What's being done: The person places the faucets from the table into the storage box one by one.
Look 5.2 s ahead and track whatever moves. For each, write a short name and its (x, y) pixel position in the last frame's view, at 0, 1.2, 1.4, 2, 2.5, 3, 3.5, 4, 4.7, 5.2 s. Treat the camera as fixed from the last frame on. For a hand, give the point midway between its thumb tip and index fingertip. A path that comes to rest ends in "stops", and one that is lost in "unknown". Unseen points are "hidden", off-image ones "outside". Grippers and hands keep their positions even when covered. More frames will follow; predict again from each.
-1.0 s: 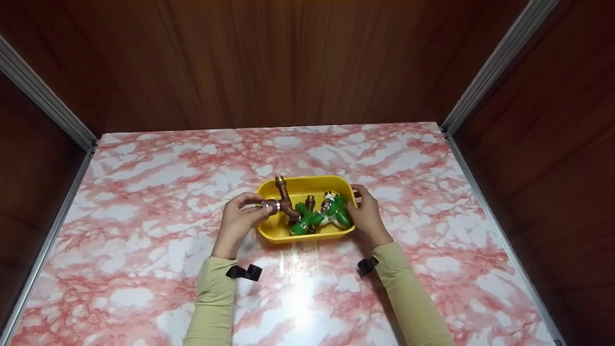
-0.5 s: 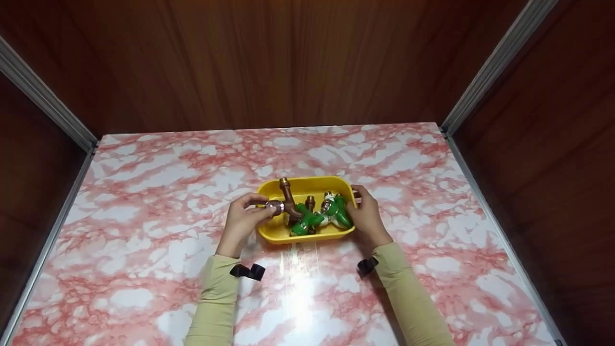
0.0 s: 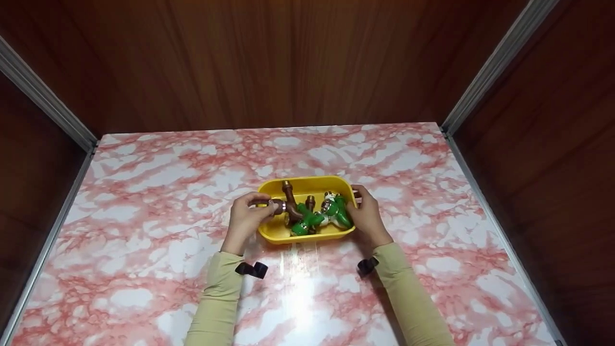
left hand: (279, 199) (283, 197) (283, 197) (283, 198) (281, 197) (272, 193) (269, 193) (270, 196) (262, 197) (242, 199)

